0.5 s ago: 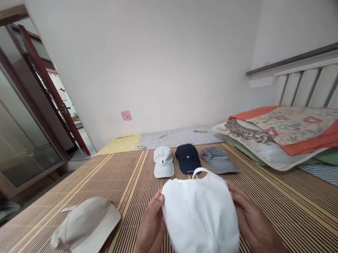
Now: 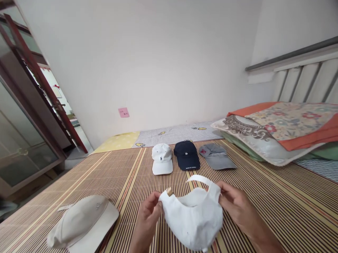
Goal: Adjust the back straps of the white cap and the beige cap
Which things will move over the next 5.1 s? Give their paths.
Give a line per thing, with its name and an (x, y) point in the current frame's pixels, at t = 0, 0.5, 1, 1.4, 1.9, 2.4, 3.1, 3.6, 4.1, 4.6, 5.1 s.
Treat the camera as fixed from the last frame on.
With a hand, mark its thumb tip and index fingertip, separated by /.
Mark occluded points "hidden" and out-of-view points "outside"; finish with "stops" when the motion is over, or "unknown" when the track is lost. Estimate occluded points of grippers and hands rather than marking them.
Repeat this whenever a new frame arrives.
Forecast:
white CK baseball cap: (193, 218) (187, 215) (186, 217) (187, 220) (190, 216) stops
left hand: (164, 200)/(165, 204) (167, 204)/(168, 212) (173, 212)/(174, 212) (174, 214)/(178, 216) (179, 214)/(178, 216) (177, 215)/(176, 219) (178, 215)/(178, 221) (179, 214)/(178, 219) (181, 215)/(180, 218) (182, 214)/(181, 217) (182, 211)/(181, 214)
right hand: (211, 195)/(213, 199) (208, 206)/(200, 202) (202, 230)/(193, 221) (203, 236)/(191, 220) (208, 218)/(199, 203) (197, 211)/(194, 213) (190, 216)/(191, 226) (192, 218)/(194, 228) stops

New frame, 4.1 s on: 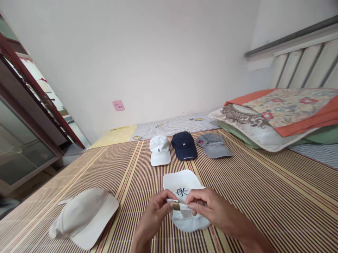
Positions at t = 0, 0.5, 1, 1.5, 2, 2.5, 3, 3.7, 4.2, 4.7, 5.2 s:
left hand: (178, 203)/(177, 206) (179, 202)/(179, 205) (179, 199)/(178, 202) (182, 200)/(180, 203) (185, 204)/(181, 208) (186, 205)/(183, 209) (183, 206)/(181, 211) (183, 206)/(180, 211) (183, 205)/(182, 210) (176, 207)/(180, 201) (179, 207)/(179, 205)
right hand: (190, 206)/(191, 215) (189, 207)/(191, 215) (189, 205)/(190, 213) (190, 205)/(192, 214) (188, 201)/(191, 210) (186, 204)/(185, 204) (197, 210)/(198, 215) (198, 211)/(194, 208) (196, 210)/(197, 215) (194, 206)/(195, 212) (193, 195)/(197, 206)

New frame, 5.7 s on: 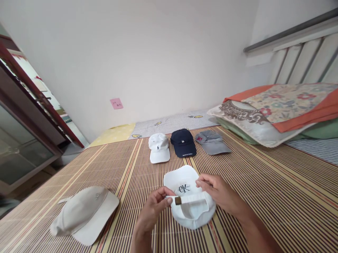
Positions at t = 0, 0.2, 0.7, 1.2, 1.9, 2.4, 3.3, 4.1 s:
left hand: (174, 198)/(174, 200) (174, 198)/(175, 200) (180, 208)/(178, 201) (180, 202)/(177, 201) (177, 198)/(178, 200) (179, 199)/(178, 201) (170, 189)/(172, 195) (163, 189)/(168, 186)
right hand: (196, 180)/(198, 190) (194, 188)/(196, 195) (195, 196)/(201, 202) (200, 201)/(205, 207) (199, 200)/(205, 206) (198, 199)/(205, 206) (203, 174)/(201, 180) (202, 184)/(197, 185)

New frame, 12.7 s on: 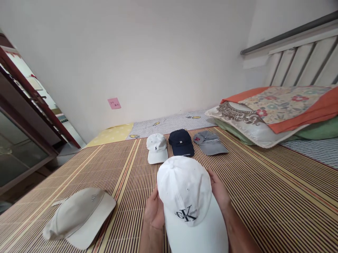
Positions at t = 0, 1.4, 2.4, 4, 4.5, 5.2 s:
left hand: (160, 185)/(168, 179) (159, 184)/(165, 179) (161, 184)/(168, 181) (164, 185)/(169, 184) (167, 185)/(175, 179) (160, 184)/(165, 178)

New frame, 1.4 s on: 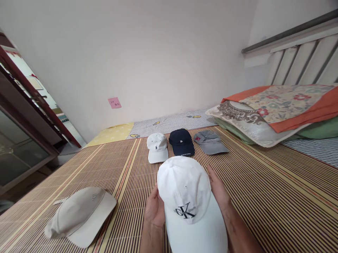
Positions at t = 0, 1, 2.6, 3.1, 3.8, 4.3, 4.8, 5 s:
white CK baseball cap: (190, 203) (191, 203) (192, 204) (193, 204) (190, 203) (188, 203) (183, 201) (183, 201)
left hand: (160, 183)/(165, 178) (161, 184)/(168, 180) (164, 185)/(169, 183) (167, 185)/(175, 178) (160, 183)/(165, 177) (158, 184)/(163, 177) (155, 185)/(157, 178) (156, 185)/(158, 178)

